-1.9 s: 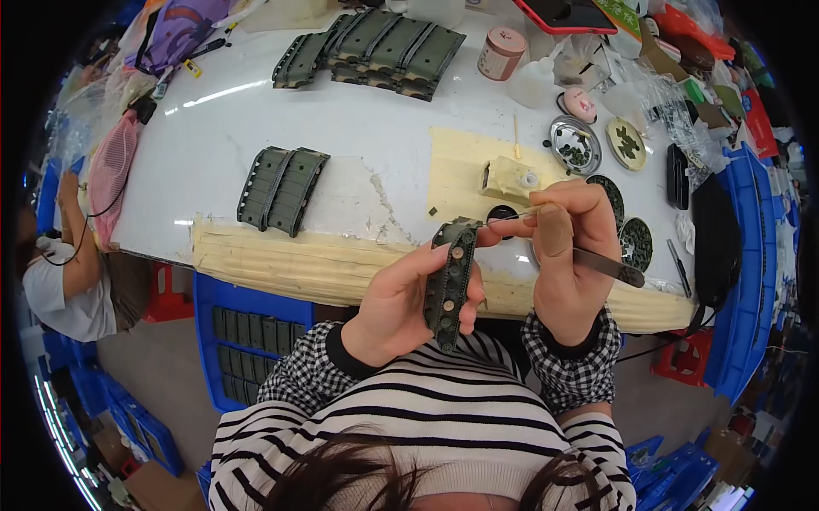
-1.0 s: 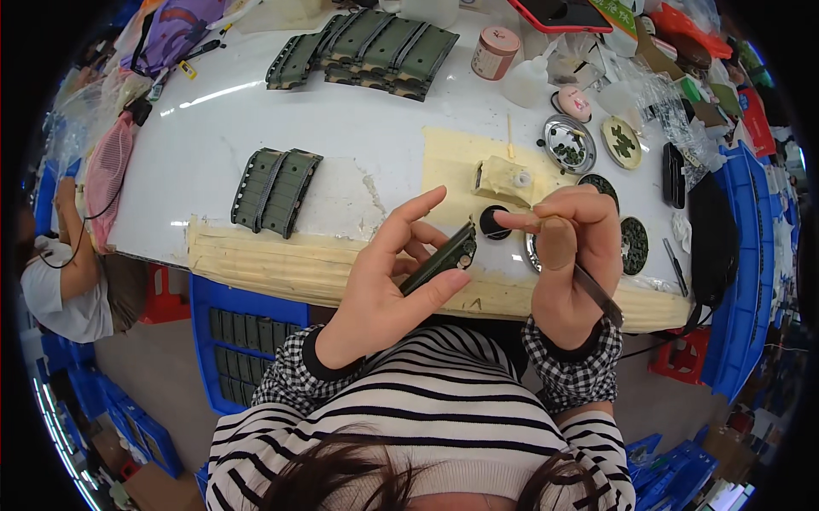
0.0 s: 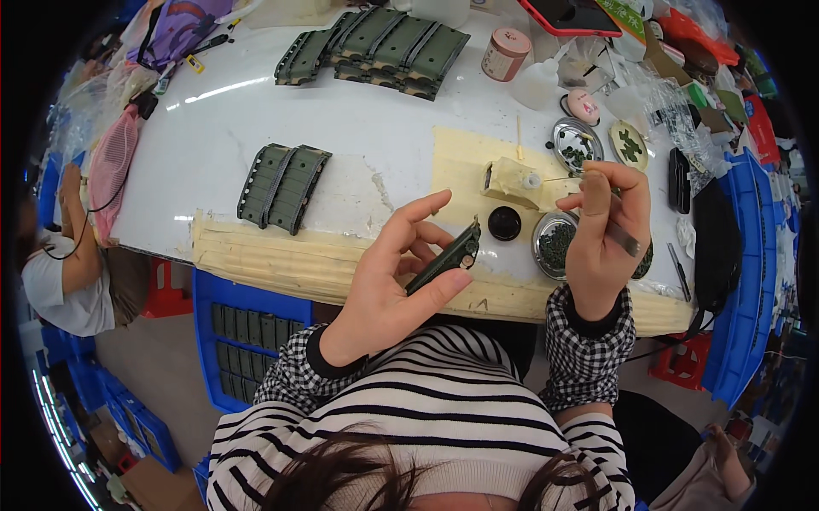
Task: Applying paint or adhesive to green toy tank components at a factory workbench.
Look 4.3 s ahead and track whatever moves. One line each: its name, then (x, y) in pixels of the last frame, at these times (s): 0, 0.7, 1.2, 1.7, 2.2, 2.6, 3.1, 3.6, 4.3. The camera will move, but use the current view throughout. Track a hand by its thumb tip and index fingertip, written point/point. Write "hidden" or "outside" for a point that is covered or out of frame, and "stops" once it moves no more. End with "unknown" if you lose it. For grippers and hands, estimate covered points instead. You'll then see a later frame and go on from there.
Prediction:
green toy tank chassis: (447, 261) (471, 261) (471, 266) (446, 263) (221, 174) (237, 183) stops
green toy tank chassis: (290, 57) (290, 57) (290, 57) (290, 57) (290, 57) (290, 57) (290, 57) (300, 40) (424, 216)
metal tweezers: (614, 233) (577, 295) (584, 304) (603, 293) (593, 287) (588, 282) (600, 296) (617, 316) (627, 255)
thin glue applicator stick: (572, 178) (537, 170) stops
left hand: (462, 278)/(444, 199) (444, 259)/(482, 233) (442, 251)/(484, 232) (441, 260)/(461, 226) (234, 174)/(209, 157) (223, 167)/(218, 161) (290, 42)/(264, 31) (306, 52)/(279, 14) (433, 213)/(436, 176)
right hand: (588, 176)/(587, 172) (532, 253)/(538, 221) (535, 260)/(548, 226) (572, 250)/(574, 230) (562, 245)/(559, 230) (556, 241)/(554, 223) (570, 254)/(571, 239) (607, 268)/(591, 246) (595, 243)/(593, 230)

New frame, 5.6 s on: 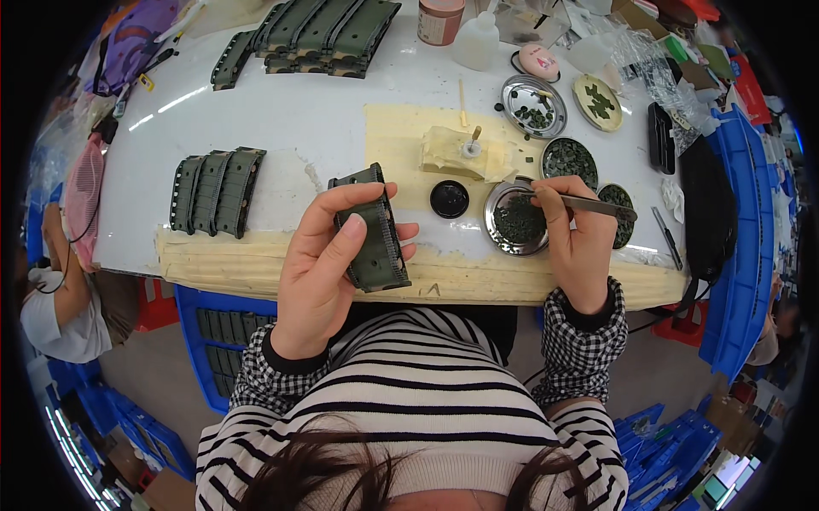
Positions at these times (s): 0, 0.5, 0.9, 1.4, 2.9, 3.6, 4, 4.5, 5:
green toy tank chassis: (370, 230) (418, 261) (409, 262) (408, 256) (405, 255) (405, 253) (381, 238) (344, 226) (344, 219)
metal tweezers: (576, 202) (544, 253) (523, 265) (484, 326) (474, 327) (475, 324) (543, 244) (518, 223) (542, 285)
left hand: (351, 216)/(374, 182) (402, 229)/(426, 262) (397, 230)/(416, 263) (390, 225)/(413, 250) (387, 225)/(410, 251) (387, 229)/(413, 249) (385, 244)/(371, 167) (345, 226)/(356, 175) (335, 210)/(350, 174)
right hand: (541, 190)/(542, 192) (494, 261)/(473, 247) (461, 273)/(451, 241) (444, 306)/(421, 271) (426, 323)/(410, 272) (425, 313)/(414, 271) (511, 220)/(492, 210) (477, 207)/(475, 200) (506, 260)/(478, 238)

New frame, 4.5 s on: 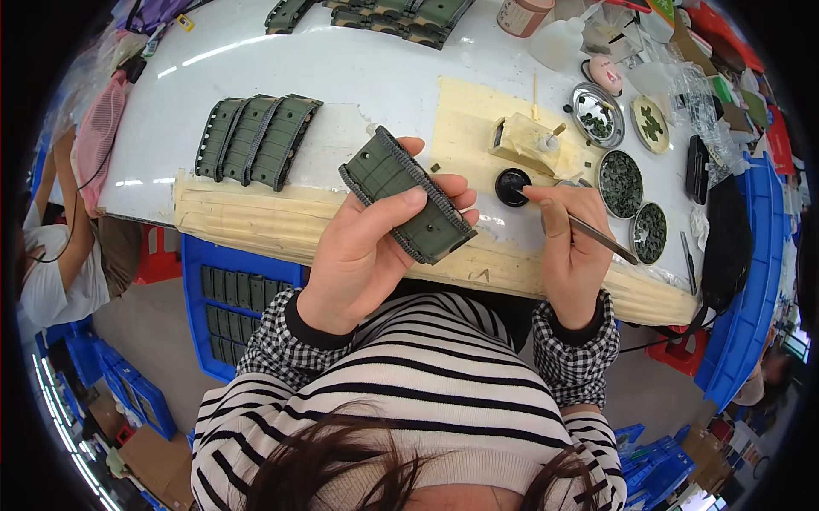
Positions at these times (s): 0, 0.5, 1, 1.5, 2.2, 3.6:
green toy tank chassis: (407, 195) (407, 188) (416, 190) (419, 192) (418, 196) (432, 209)
metal tweezers: (577, 224) (609, 286) (575, 260) (574, 261) (567, 276) (564, 310)
left hand: (415, 195)/(425, 145) (405, 176)/(418, 143) (417, 179)/(426, 152) (417, 181)/(431, 153) (420, 189)/(431, 154) (423, 203)/(443, 159)
right hand: (541, 200)/(538, 193) (580, 257)/(555, 232) (537, 243)/(512, 218) (534, 242)/(511, 221) (523, 249)/(507, 231) (530, 313)/(519, 262)

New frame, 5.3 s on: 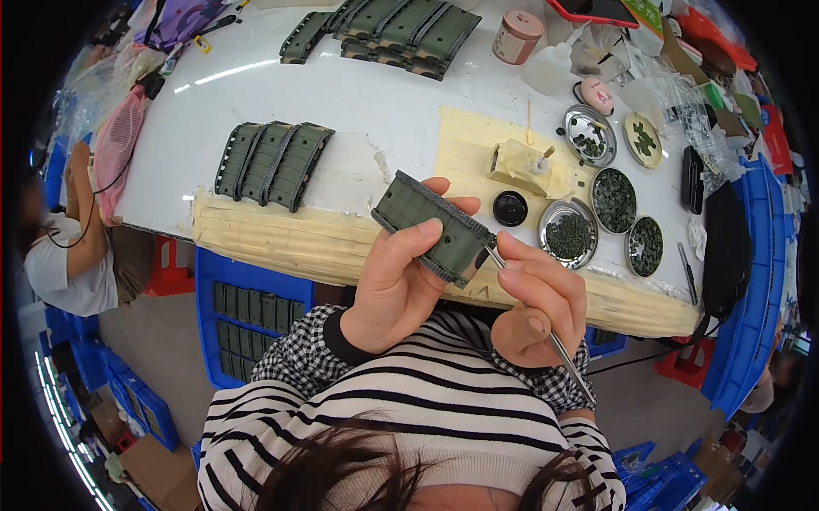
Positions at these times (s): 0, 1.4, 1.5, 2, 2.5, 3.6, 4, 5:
green toy tank chassis: (433, 229) (430, 223) (427, 225) (401, 191) (404, 147) (337, 166) (359, 179) (435, 199)
metal tweezers: hidden (550, 312) (546, 314) (597, 314) (597, 322) (635, 275) (626, 246) (615, 239)
left hand: (426, 222)/(437, 181) (420, 218)/(435, 176) (417, 217)/(433, 176) (355, 176)/(409, 145) (339, 135)/(422, 136) (298, 163)/(403, 151) (310, 165)/(420, 153) (431, 204)/(419, 139)

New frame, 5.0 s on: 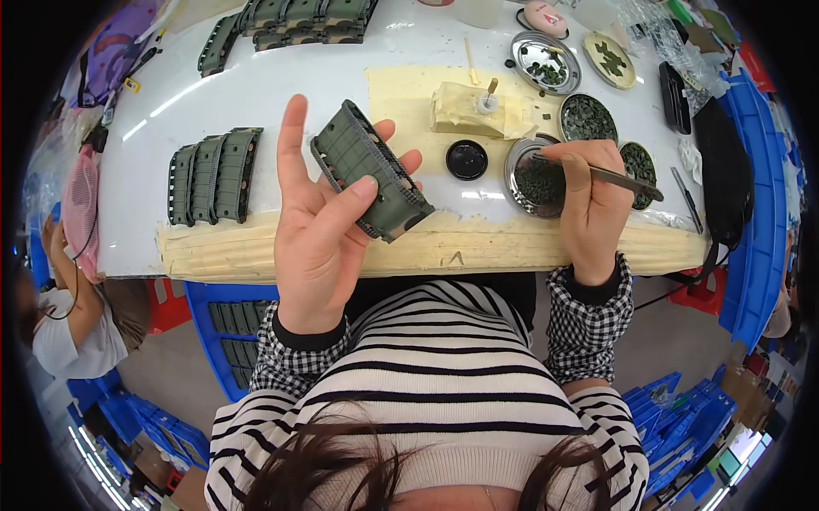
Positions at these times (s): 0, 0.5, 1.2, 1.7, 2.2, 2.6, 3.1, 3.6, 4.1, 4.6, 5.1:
green toy tank chassis: (371, 172) (427, 189) (384, 184) (344, 183) (311, 178) (314, 177) (310, 132) (256, 137) (287, 148) (288, 152) (271, 161)
metal tweezers: (598, 174) (574, 224) (577, 166) (593, 198) (560, 207) (561, 209) (589, 216) (592, 218) (601, 221) (601, 192) (591, 184)
left hand: (365, 179)/(342, 112) (409, 165)/(444, 185) (342, 151)/(374, 182) (295, 159)/(320, 129) (289, 181)/(261, 121) (291, 180)/(278, 119) (325, 155)/(255, 66) (220, 143)/(246, 90) (234, 145)/(283, 101) (254, 156)/(281, 106) (251, 163)/(236, 110)
right hand: (563, 154)/(557, 153) (506, 210)/(488, 174) (591, 166)/(503, 138) (581, 185)/(535, 170) (537, 192)/(502, 180) (543, 198)/(503, 181) (588, 207)/(539, 185) (591, 209)/(542, 187) (600, 211)/(555, 185) (566, 172)/(559, 168) (555, 165)/(554, 163)

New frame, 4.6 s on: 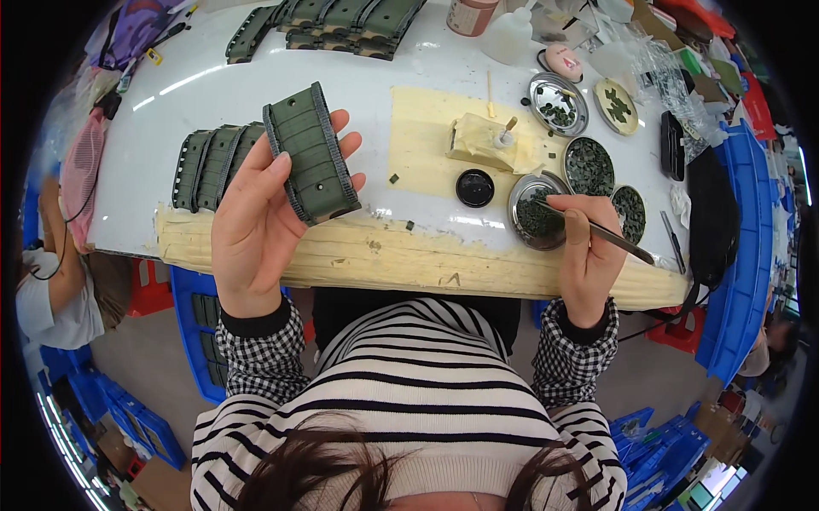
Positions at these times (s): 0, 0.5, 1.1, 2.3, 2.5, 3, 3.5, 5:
green toy tank chassis: (311, 153) (291, 159) (292, 141) (413, 231) (410, 234) (408, 232) (408, 233) (430, 231)
metal tweezers: (595, 229) (587, 220) (592, 222) (475, 329) (478, 324) (514, 234) (509, 228) (526, 245)
left hand: (279, 151)/(310, 107) (273, 158)/(263, 102) (236, 133)/(272, 123) (395, 205)/(416, 231) (391, 208)/(411, 238) (390, 207)/(410, 243) (391, 206)/(409, 245) (408, 191)/(445, 220)
right hand: (566, 207)/(559, 203) (557, 200)/(555, 198) (557, 201)/(555, 200) (433, 279)/(419, 253) (432, 280)/(417, 250) (478, 232)/(442, 221) (482, 224)/(442, 222) (506, 244)/(461, 219)

